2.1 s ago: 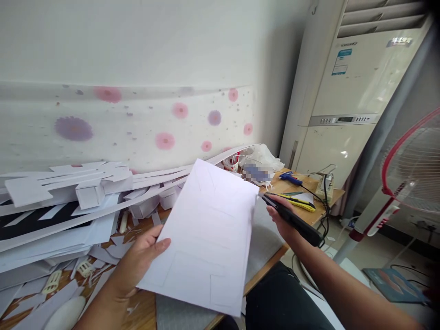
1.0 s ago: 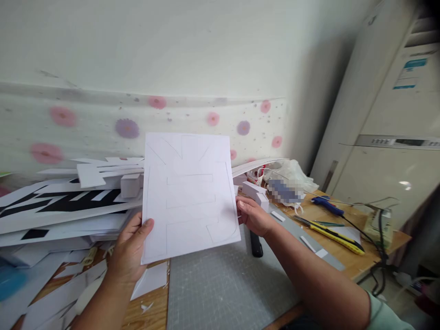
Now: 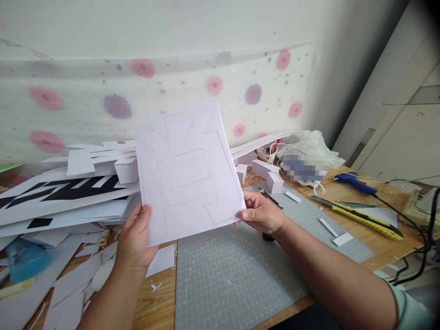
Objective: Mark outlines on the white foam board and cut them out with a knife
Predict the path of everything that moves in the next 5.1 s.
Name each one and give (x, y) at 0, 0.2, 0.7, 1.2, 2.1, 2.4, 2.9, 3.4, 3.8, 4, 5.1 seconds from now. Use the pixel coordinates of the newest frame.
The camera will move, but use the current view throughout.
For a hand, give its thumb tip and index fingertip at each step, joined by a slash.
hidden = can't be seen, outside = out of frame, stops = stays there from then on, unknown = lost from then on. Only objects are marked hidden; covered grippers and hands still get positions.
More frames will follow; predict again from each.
white foam board with pencil outlines: (188, 174) (188, 173) (190, 173) (179, 171) (187, 175) (191, 174) (187, 175) (189, 177) (169, 168) (176, 176) (202, 170)
small white foam corner offcut: hidden hidden hidden hidden hidden hidden (244, 200) (244, 200) (223, 226) (231, 233) (231, 233)
left hand: (155, 201)/(154, 193) (155, 202)/(155, 194) (156, 203)/(158, 198) (153, 204)/(153, 196) (159, 204)/(158, 197) (160, 204)/(161, 197) (158, 204)/(157, 200) (161, 204)/(158, 200) (144, 202)/(143, 194) (151, 203)/(150, 196) (110, 271)/(182, 205)
right hand: (242, 217)/(229, 203) (245, 215)/(231, 207) (243, 217)/(234, 208) (230, 210)/(225, 203) (226, 217)/(220, 211) (226, 223)/(221, 211) (243, 210)/(237, 201) (241, 207)/(244, 205) (231, 222)/(232, 218) (232, 206)/(228, 201) (240, 192)/(233, 189)

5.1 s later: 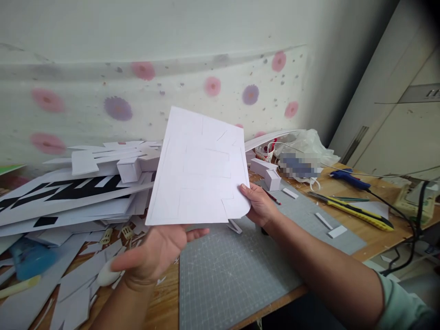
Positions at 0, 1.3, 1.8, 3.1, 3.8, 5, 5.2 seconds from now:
white foam board with pencil outlines: (202, 170) (152, 184) (180, 184) (173, 188) stops
black utility knife: (265, 229) (234, 211) (232, 206) stops
left hand: (123, 258)/(184, 202) (170, 215)/(174, 200) (186, 221)/(196, 217) (194, 220)/(186, 205) (192, 219)/(193, 213) (184, 220)/(184, 209) (184, 220)/(185, 211)
right hand: (239, 189)/(232, 187) (235, 209)/(227, 200) (229, 211)/(224, 206) (227, 214)/(220, 209) (224, 214)/(221, 213) (229, 208)/(225, 204) (230, 209)/(226, 205)

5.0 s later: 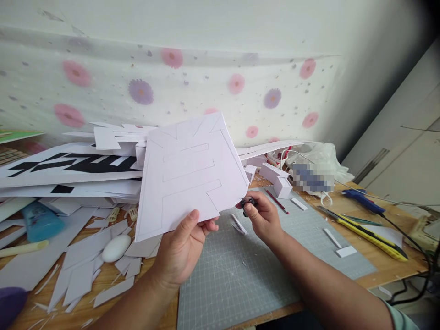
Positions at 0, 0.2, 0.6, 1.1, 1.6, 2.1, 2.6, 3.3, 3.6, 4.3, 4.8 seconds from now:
right hand: (245, 205)/(240, 200) (245, 206)/(241, 202) (240, 212)/(236, 205) (241, 211)/(236, 202) (239, 211)/(235, 205) (237, 211)/(233, 204) (241, 214)/(235, 209) (237, 212)/(233, 206) (236, 212)/(233, 207) stops

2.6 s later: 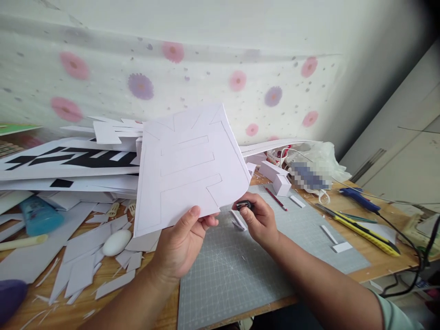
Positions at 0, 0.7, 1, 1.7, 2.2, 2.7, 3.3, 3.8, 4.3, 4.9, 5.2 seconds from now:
black utility knife: (244, 205) (241, 204) (241, 204) (240, 203) (239, 203) (238, 204) (238, 205) (237, 205) (237, 208) stops
left hand: (202, 205)/(201, 194) (204, 205)/(204, 194) (206, 206)/(205, 193) (205, 205)/(203, 190) (206, 204)/(204, 191) (207, 204)/(205, 191) (208, 204)/(205, 191) stops
right hand: (241, 210)/(235, 205) (238, 208)/(233, 202) (236, 208)/(233, 203) (234, 206)/(231, 202) (233, 206)/(230, 202) (232, 207)/(229, 204) (232, 208)/(228, 203) (231, 208)/(228, 205) (231, 209)/(228, 206) (230, 210)/(227, 209) (228, 212)/(223, 209)

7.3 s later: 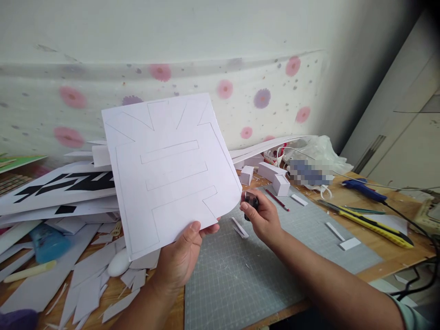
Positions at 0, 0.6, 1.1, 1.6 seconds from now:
white foam board with pencil outlines: (173, 171) (174, 171) (159, 223) (238, 282)
black utility knife: (251, 203) (261, 197) (271, 228) (299, 208)
small white foam corner offcut: (239, 228) (239, 228) (242, 238) (288, 211)
left hand: (201, 218)/(197, 196) (203, 216)/(195, 194) (186, 282)/(178, 244) outside
right hand: (242, 204)/(240, 199) (247, 194)/(246, 188) (246, 243)/(239, 231) (291, 213)/(289, 198)

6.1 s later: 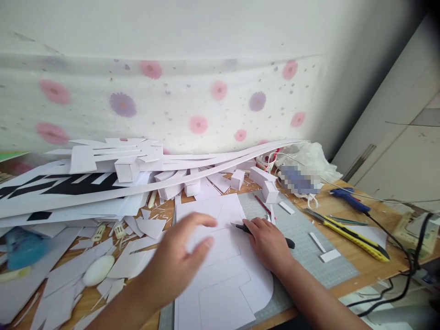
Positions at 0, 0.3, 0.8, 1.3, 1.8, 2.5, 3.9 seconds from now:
white foam board with pencil outlines: (219, 257) (218, 247) (216, 249) stops
black utility knife: (265, 236) (272, 221) (288, 220) (316, 245) (325, 275) (293, 241) (299, 276)
right hand: (252, 231)/(244, 221) (267, 220)/(264, 209) (285, 216)/(287, 201) (290, 238)/(290, 223) (278, 248)/(278, 240) (259, 231)/(259, 222) (266, 257)/(263, 242)

